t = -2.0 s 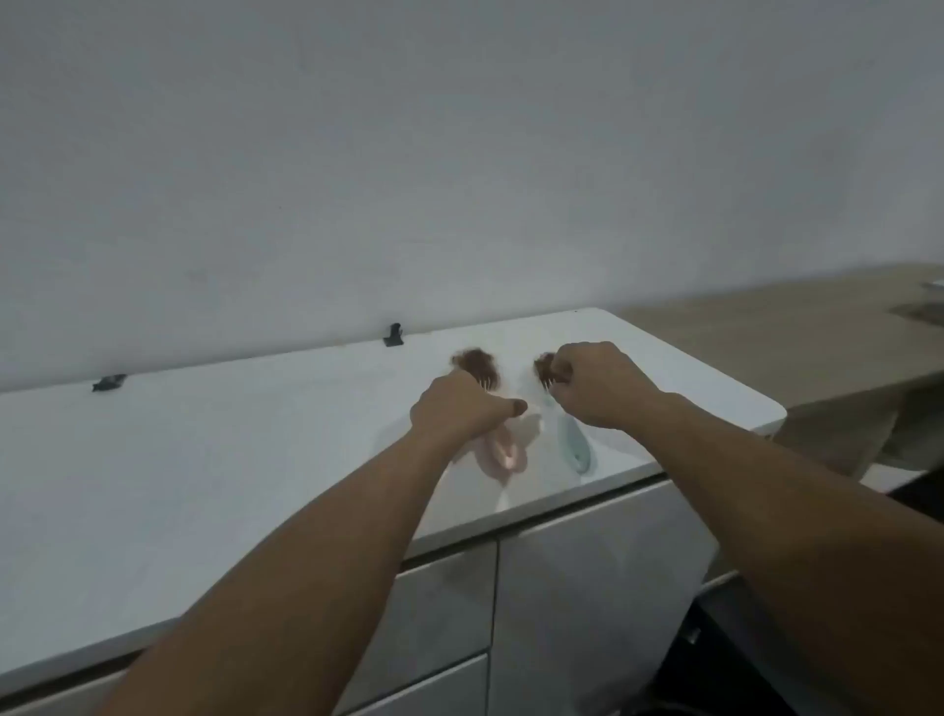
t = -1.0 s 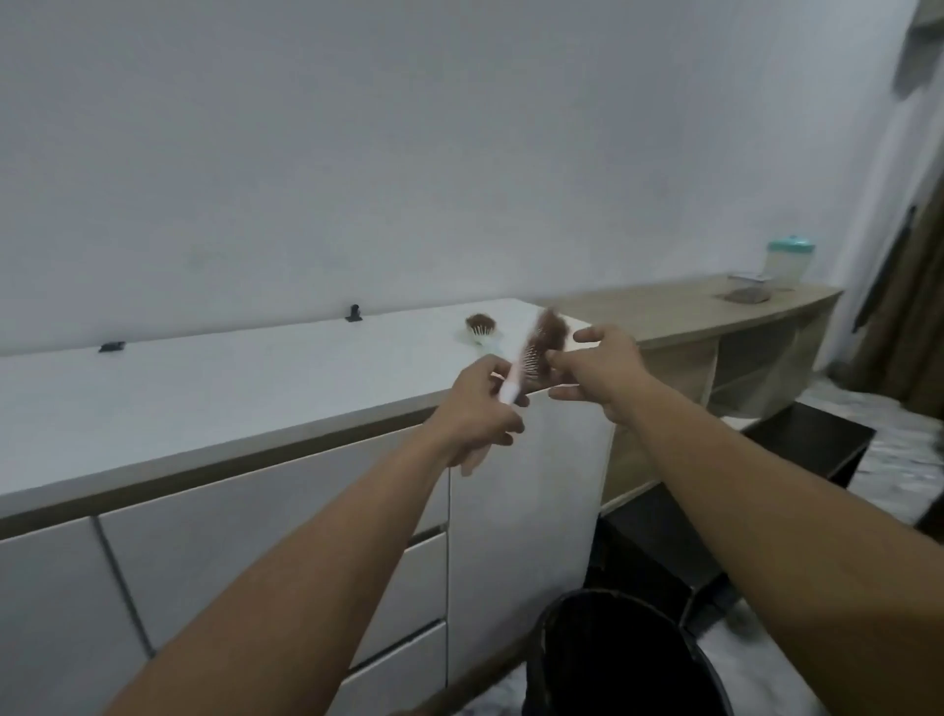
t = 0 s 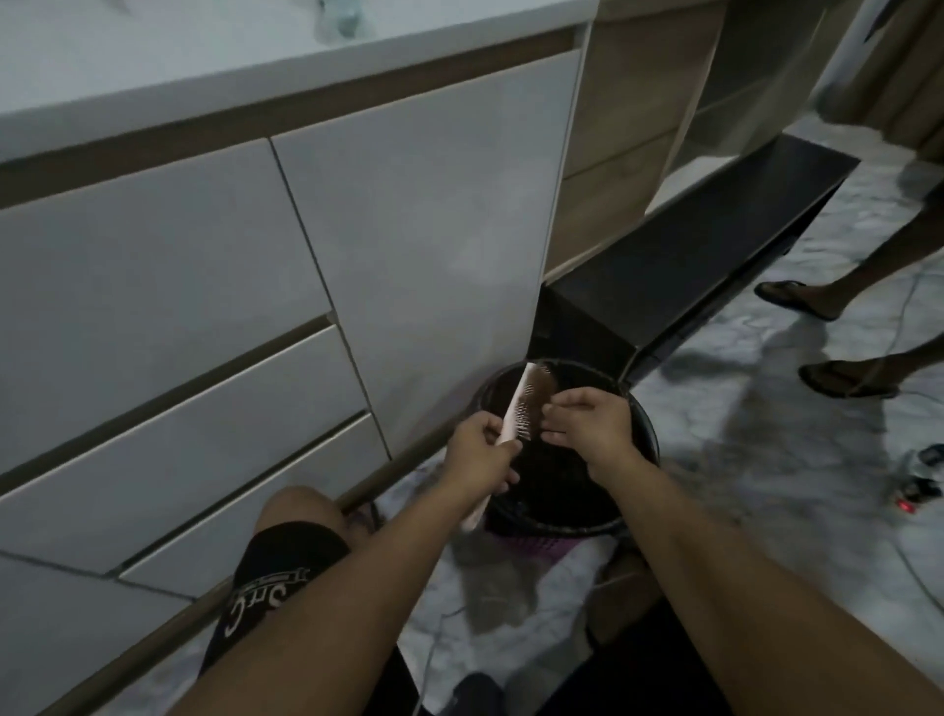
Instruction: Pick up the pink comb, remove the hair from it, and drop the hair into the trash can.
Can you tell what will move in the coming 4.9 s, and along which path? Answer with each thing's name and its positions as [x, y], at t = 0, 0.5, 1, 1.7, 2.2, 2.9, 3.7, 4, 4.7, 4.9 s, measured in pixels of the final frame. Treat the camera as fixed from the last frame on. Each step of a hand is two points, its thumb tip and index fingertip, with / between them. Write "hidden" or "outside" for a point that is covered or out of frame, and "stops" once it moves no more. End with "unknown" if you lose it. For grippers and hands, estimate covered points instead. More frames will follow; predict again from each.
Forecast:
pink comb: [506, 437] [529, 459] [539, 463] [542, 442] [544, 447] [516, 440] [526, 440] [531, 439] [521, 439] [522, 441]
clump of brown hair: [541, 391] [563, 424] [572, 432] [580, 413] [586, 415] [564, 405] [576, 404] stops
left hand: [514, 441]/[509, 437] [535, 461]/[533, 456] [546, 465]/[541, 460] [551, 445]/[548, 439] [556, 450]/[552, 443] [525, 449]/[520, 440] [536, 435]/[536, 437] [543, 433]/[541, 436] [531, 435]/[529, 439] [529, 438]/[531, 438]
right hand: [544, 411]/[550, 407] [573, 419]/[573, 411] [575, 434]/[575, 419] [589, 412]/[587, 398] [591, 420]/[600, 386] [573, 393]/[576, 390] [596, 398]/[598, 402] [561, 420]/[555, 396] [585, 393]/[577, 390] [584, 400]/[574, 373]

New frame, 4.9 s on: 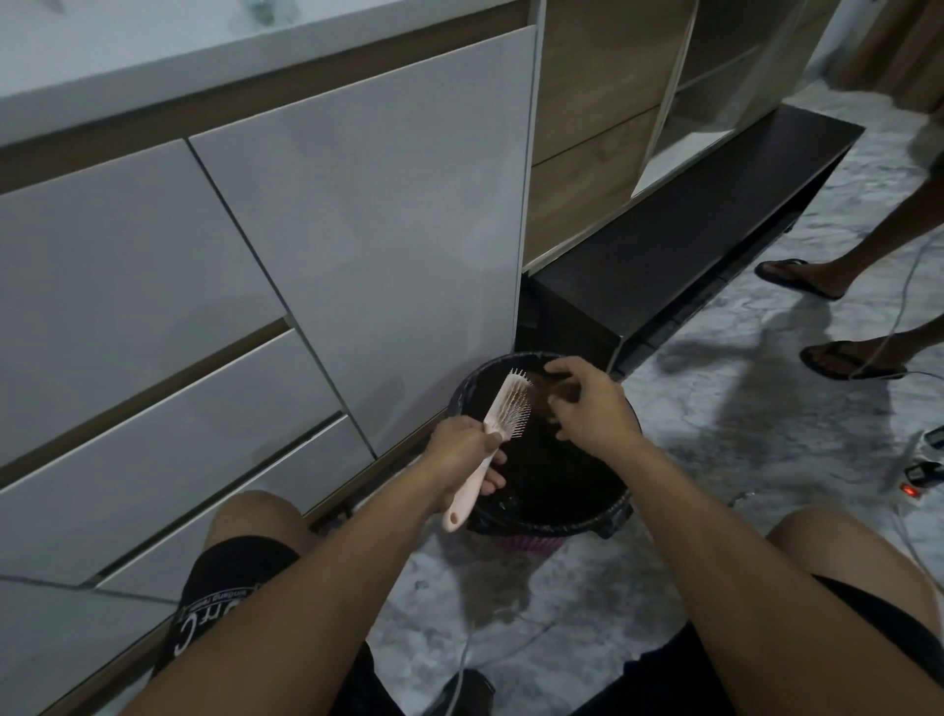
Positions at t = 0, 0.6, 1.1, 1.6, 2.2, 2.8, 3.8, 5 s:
pink comb: [488, 441] [473, 440] [471, 443] [482, 441] [508, 433] [508, 436] [501, 434] [503, 428]
left hand: [496, 438]/[497, 439] [478, 434]/[479, 435] [478, 436]/[478, 438] [485, 439]/[489, 437] [517, 440]/[516, 426] [513, 444]/[518, 430] [500, 434]/[506, 429] [509, 448]/[516, 432]
right hand: [553, 397]/[543, 369] [578, 395]/[572, 387] [558, 403]/[553, 395] [530, 420]/[550, 385] [522, 409]/[530, 402] [537, 388]/[550, 363] [580, 366]/[575, 367] [511, 406]/[517, 403]

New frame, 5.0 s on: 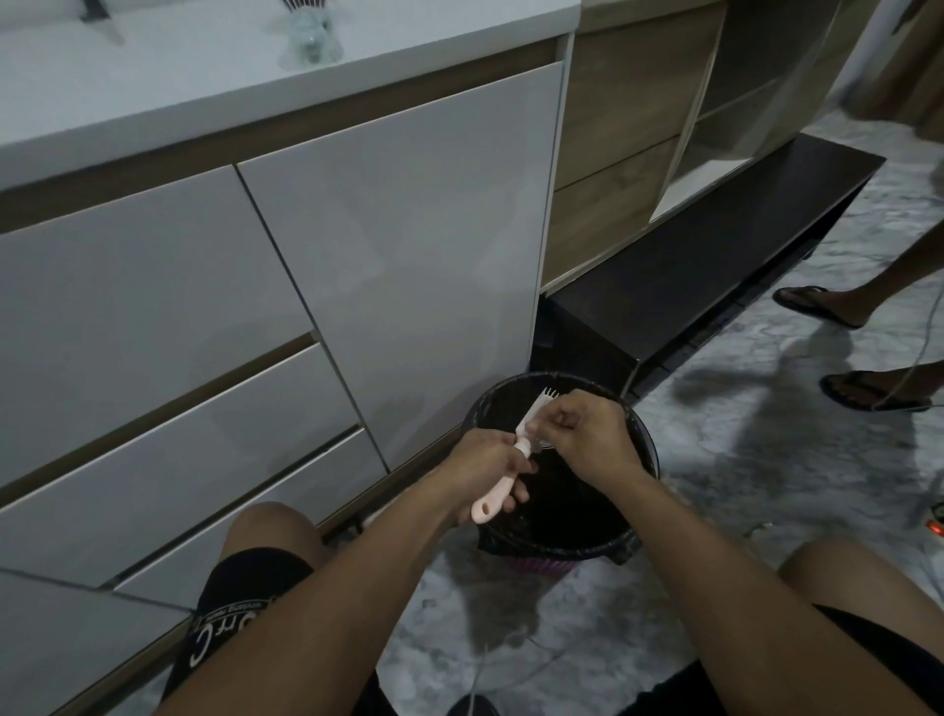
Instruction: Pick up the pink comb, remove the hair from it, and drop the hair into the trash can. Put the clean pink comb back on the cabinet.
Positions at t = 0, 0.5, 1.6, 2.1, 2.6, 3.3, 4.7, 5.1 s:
pink comb: [521, 449] [518, 453] [518, 460] [514, 454] [502, 459] [441, 248] hidden [145, 48]
pale green comb: [310, 25] [310, 25] [310, 25] [310, 25] [310, 25] [310, 25] [310, 25] [312, 5]
left hand: [527, 469]/[534, 453] [524, 473]/[528, 453] [515, 490]/[539, 441] [495, 468]/[512, 439] [489, 481]/[504, 471] [431, 290]/[418, 270] outside [329, 22]/[311, 34]
right hand: [528, 427]/[534, 424] [558, 397]/[559, 409] [576, 403]/[576, 406] [521, 434]/[554, 400] [603, 388]/[591, 390] [490, 164]/[517, 156] outside [382, 5]/[364, 5]

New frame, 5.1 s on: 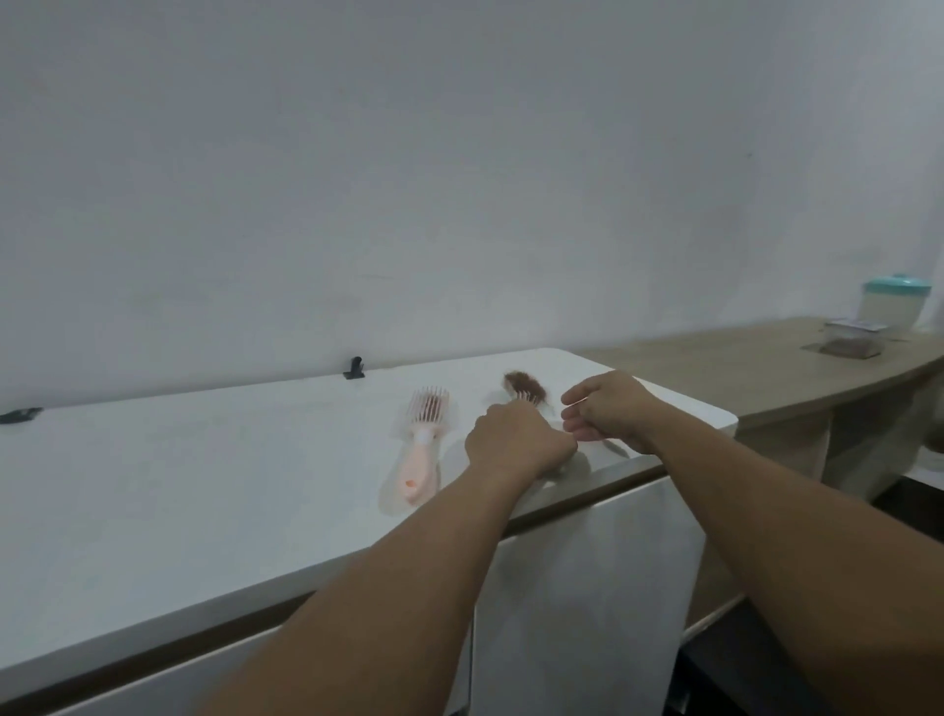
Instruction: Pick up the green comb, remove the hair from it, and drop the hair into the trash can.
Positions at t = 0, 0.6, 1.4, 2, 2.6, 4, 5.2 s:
pale green comb: [528, 404] [585, 427] outside outside outside outside outside
clump of brown hair: [522, 384] [615, 359] [704, 618] outside outside outside outside
left hand: [563, 440]/[536, 436] [586, 485]/[592, 470] outside outside outside outside outside
right hand: [588, 417]/[570, 411] [605, 395]/[612, 402] outside/[761, 694] outside outside outside outside

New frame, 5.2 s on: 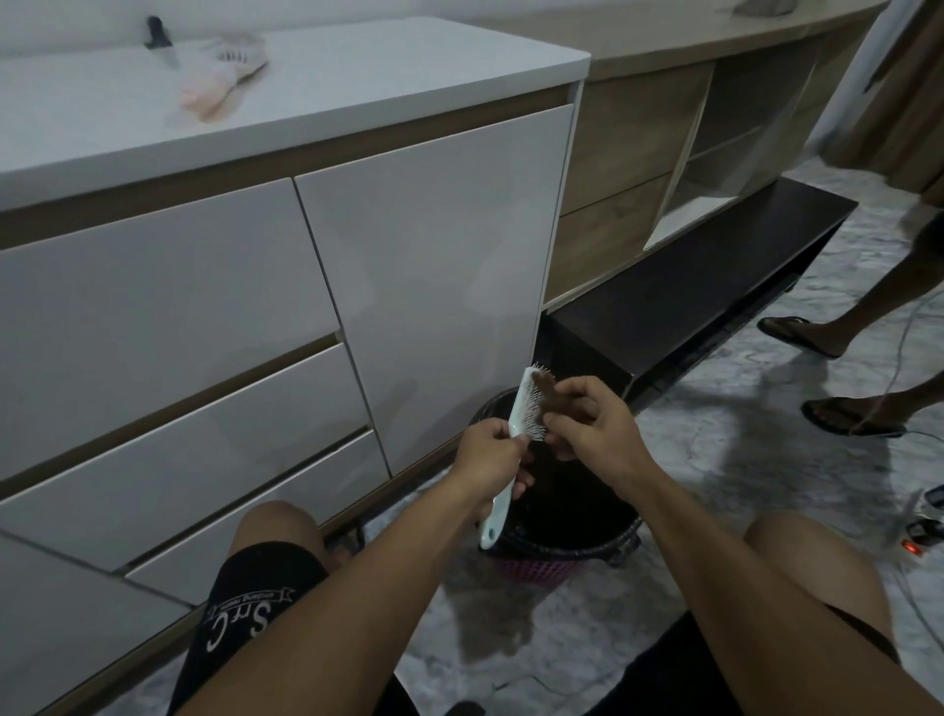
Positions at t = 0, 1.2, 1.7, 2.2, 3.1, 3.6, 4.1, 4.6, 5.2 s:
pale green comb: [513, 446] [515, 456] [511, 454] [491, 447] [522, 444] [516, 452] [514, 455] [505, 453] [504, 444]
clump of brown hair: [549, 394] [570, 400] [565, 419] [586, 428] [582, 457] [587, 461] [589, 465] [595, 459] [581, 455]
left hand: [525, 436]/[528, 442] [523, 448]/[528, 455] [521, 442]/[525, 450] [499, 438]/[501, 446] [525, 450]/[526, 433] [533, 461]/[512, 422] [526, 466]/[517, 426] [518, 465]/[514, 435] [504, 437]/[509, 445]
right hand: [547, 416]/[555, 395] [585, 401]/[583, 388] [559, 407]/[553, 405] [585, 398]/[577, 401] [569, 408]/[575, 405] [558, 403]/[578, 395] [554, 418]/[569, 409] [586, 390]/[584, 402] [563, 395]/[560, 419]

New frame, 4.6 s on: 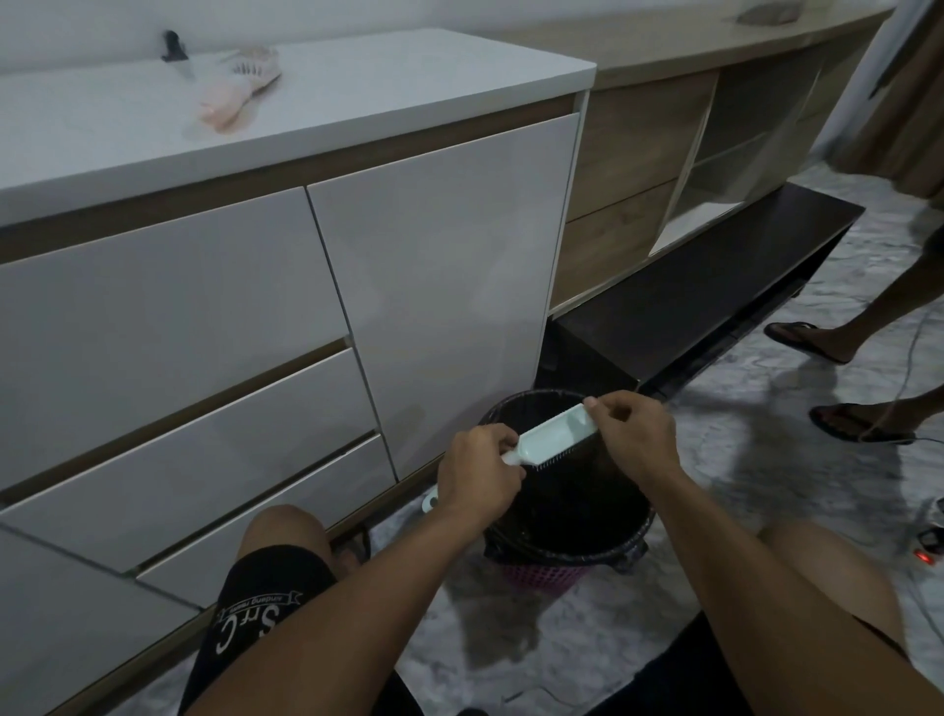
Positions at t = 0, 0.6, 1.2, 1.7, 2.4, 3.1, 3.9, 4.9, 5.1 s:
pale green comb: [512, 458] [510, 448] [498, 454] [518, 465] [540, 451] [548, 429] [559, 433] [527, 364] [515, 316]
left hand: [524, 469]/[521, 440] [512, 442]/[516, 450] [505, 444]/[507, 454] [523, 477]/[522, 471] [549, 455]/[546, 450] [547, 446]/[544, 446] [532, 444]/[548, 472] [514, 377]/[527, 405] [512, 353]/[523, 358]
right hand: [592, 395]/[591, 407] [570, 400]/[567, 424] [598, 459]/[597, 451] [597, 449]/[616, 435] [553, 410]/[555, 409] [570, 396]/[595, 377] [609, 367]/[603, 381] [541, 341]/[563, 346] [515, 297]/[555, 278]

